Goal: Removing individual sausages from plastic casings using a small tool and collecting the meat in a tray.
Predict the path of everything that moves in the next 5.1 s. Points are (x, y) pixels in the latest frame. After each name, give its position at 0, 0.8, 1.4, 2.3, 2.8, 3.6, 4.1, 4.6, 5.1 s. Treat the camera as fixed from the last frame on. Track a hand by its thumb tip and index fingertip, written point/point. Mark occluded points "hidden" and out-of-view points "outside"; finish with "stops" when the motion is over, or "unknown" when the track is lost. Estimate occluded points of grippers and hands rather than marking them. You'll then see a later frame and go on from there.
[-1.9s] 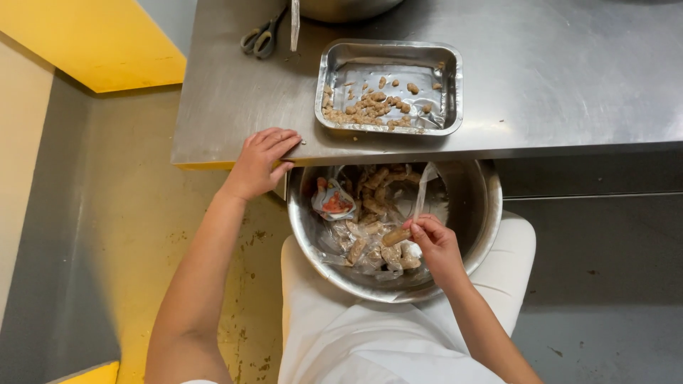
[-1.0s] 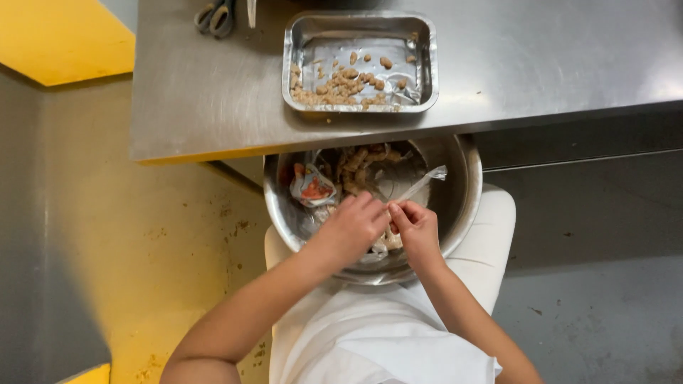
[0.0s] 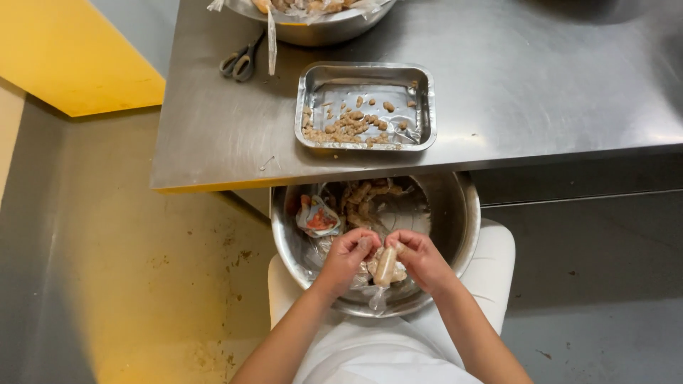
plastic-cased sausage: (385, 266) (381, 269) (371, 269) (374, 230) hidden hidden hidden hidden hidden
plastic-cased sausage: hidden hidden hidden hidden hidden (390, 252) (383, 276) (378, 261) (378, 249)
small metal pin tool: (267, 163) (267, 163) (267, 163) (267, 163) (267, 163) (267, 163) (267, 163) (304, 183) (346, 205)
left hand: (373, 236)/(380, 242) (377, 256)/(376, 252) (366, 242)/(369, 236) (374, 238)/(384, 221) (386, 241)/(393, 227) (404, 232)/(397, 203) (356, 210)/(362, 222) (292, 169)/(286, 166) (319, 191)/(322, 188)
right hand: (389, 241)/(385, 244) (382, 254)/(385, 246) (368, 250)/(363, 250) (397, 198)/(393, 193) (377, 208)/(378, 191) (394, 240)/(382, 230) (383, 257)/(373, 268) (379, 258)/(373, 262) (397, 233)/(392, 231)

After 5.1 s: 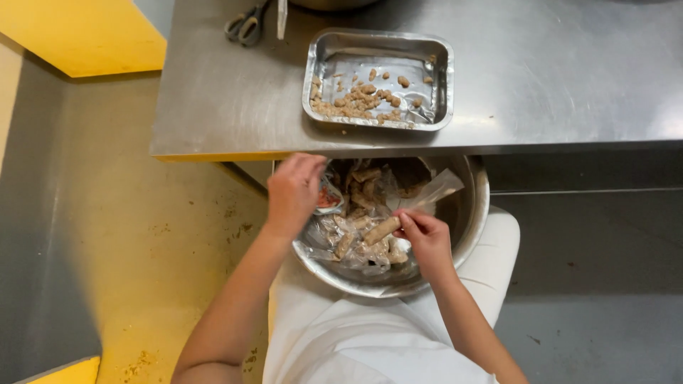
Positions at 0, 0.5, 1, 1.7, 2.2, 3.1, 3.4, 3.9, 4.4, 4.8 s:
plastic-cased sausage: (381, 230) (394, 231) (392, 232) (415, 251) (471, 250) (396, 239) (396, 246) (388, 251) (391, 246) (386, 256)
small metal pin tool: (353, 185) (400, 213) (352, 172) (299, 126) stops
left hand: (323, 169)/(326, 165) (394, 218)/(400, 214) (314, 141)/(318, 139) (406, 239)/(404, 233) (399, 181)/(408, 146) (398, 214)/(403, 222) (393, 234)/(394, 232) (382, 246)/(384, 240) (386, 240)/(389, 238) (341, 209)/(337, 203)
right hand: (402, 215)/(397, 212) (403, 212)/(400, 209) (401, 217)/(395, 218) (407, 241)/(409, 247) (461, 244)/(460, 249) (395, 239)/(396, 236) (399, 237)/(395, 235) (387, 245)/(391, 239) (394, 239)/(387, 234) (385, 235)/(375, 236)

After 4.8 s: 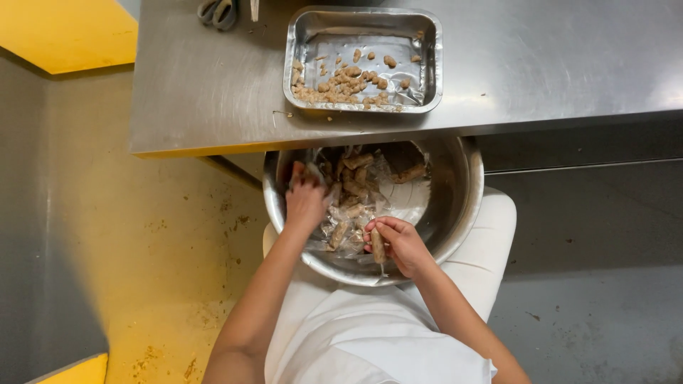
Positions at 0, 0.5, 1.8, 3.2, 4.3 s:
plastic-cased sausage: (378, 245) (361, 232) hidden hidden hidden
plastic-cased sausage: hidden hidden (379, 239) (511, 235) (385, 239)
colorful patterned cloth: (309, 177) (357, 204) (325, 184) stops
left hand: (331, 199)/(326, 193) (352, 200)/(353, 206) (360, 153)/(367, 172) (355, 115)/(379, 76) (379, 228)/(381, 227)
right hand: (376, 224)/(366, 225) (366, 227)/(362, 234) (383, 208)/(378, 215) (513, 220)/(497, 224) (387, 228)/(385, 225)

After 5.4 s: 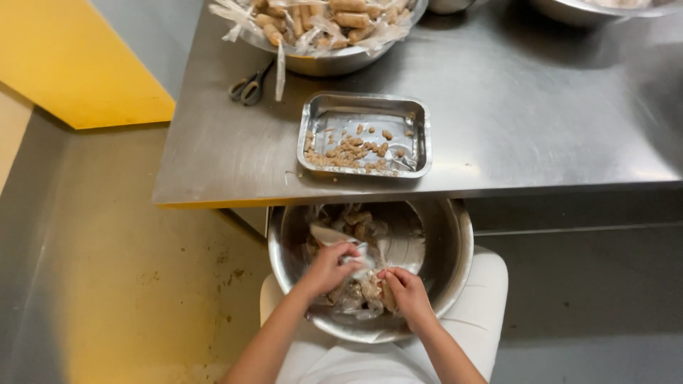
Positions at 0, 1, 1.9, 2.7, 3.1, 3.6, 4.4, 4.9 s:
plastic-cased sausage: hidden hidden (387, 247) (388, 270) (371, 264) (380, 267) (391, 282) (413, 273)
colorful patterned cloth: (347, 247) (358, 256) (352, 243) stops
left hand: (361, 265)/(359, 260) (347, 253)/(351, 250) (398, 235)/(404, 234) (299, 192)/(295, 172) (320, 224)/(333, 223) (356, 224)/(356, 226) (375, 248)/(393, 239) (388, 262)/(386, 254)
right hand: (387, 273)/(378, 278) (377, 257)/(381, 250) (392, 248)/(383, 234) (386, 263)/(382, 270) (389, 246)/(384, 242) (394, 245)/(388, 249) (387, 261)/(380, 268) (413, 271)/(411, 279)

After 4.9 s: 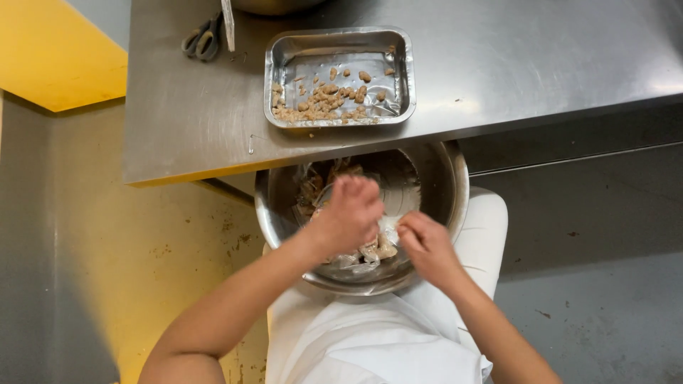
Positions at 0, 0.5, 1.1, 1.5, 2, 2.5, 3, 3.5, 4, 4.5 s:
plastic-cased sausage: (401, 230) (398, 224) (374, 231) (377, 244) (369, 249) (386, 257) (357, 247) hidden hidden hidden
plastic-cased sausage: hidden hidden hidden hidden hidden hidden hidden hidden (371, 201) (347, 228)
colorful patterned cloth: (326, 203) (326, 203) (326, 203) (326, 203) (326, 203) (343, 216) (341, 215) (330, 240) stops
left hand: (375, 222)/(371, 214) (382, 224)/(368, 186) (365, 215)/(366, 207) (372, 243)/(371, 240) (364, 242)/(365, 239) (363, 233)/(362, 226) (332, 215)/(342, 215) (297, 17)/outside (373, 183)/(377, 181) (339, 179)/(351, 197)
right hand: (401, 228)/(399, 236) (395, 216)/(396, 224) (378, 227)/(376, 222) (380, 237)/(379, 230) (372, 244)/(369, 238) (381, 238)/(373, 242) (363, 236)/(360, 238) (375, 180)/(372, 182) (382, 183)/(363, 183) (363, 212)/(352, 216)

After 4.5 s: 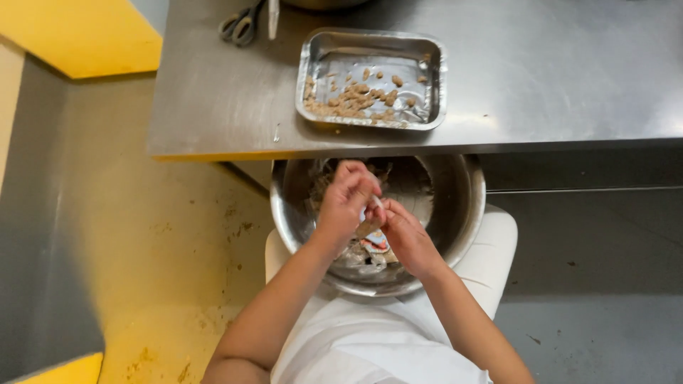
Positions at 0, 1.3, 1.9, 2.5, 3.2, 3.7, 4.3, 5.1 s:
plastic-cased sausage: (368, 225) (381, 225) (388, 241) (404, 246) (422, 224) (396, 235) (395, 243) (397, 242)
left hand: (368, 175)/(377, 195) (301, 143)/(307, 139) (374, 203)/(380, 205) (399, 237)/(397, 235) (394, 216)/(394, 180) (386, 218)/(390, 232) (394, 235)/(393, 234) (393, 233)/(395, 231)
right hand: (384, 212)/(373, 214) (398, 207)/(392, 210) (387, 223)/(375, 224) (405, 236)/(407, 244) (418, 216)/(418, 220) (396, 232)/(393, 224) (398, 233)/(397, 232) (398, 234)/(393, 233)

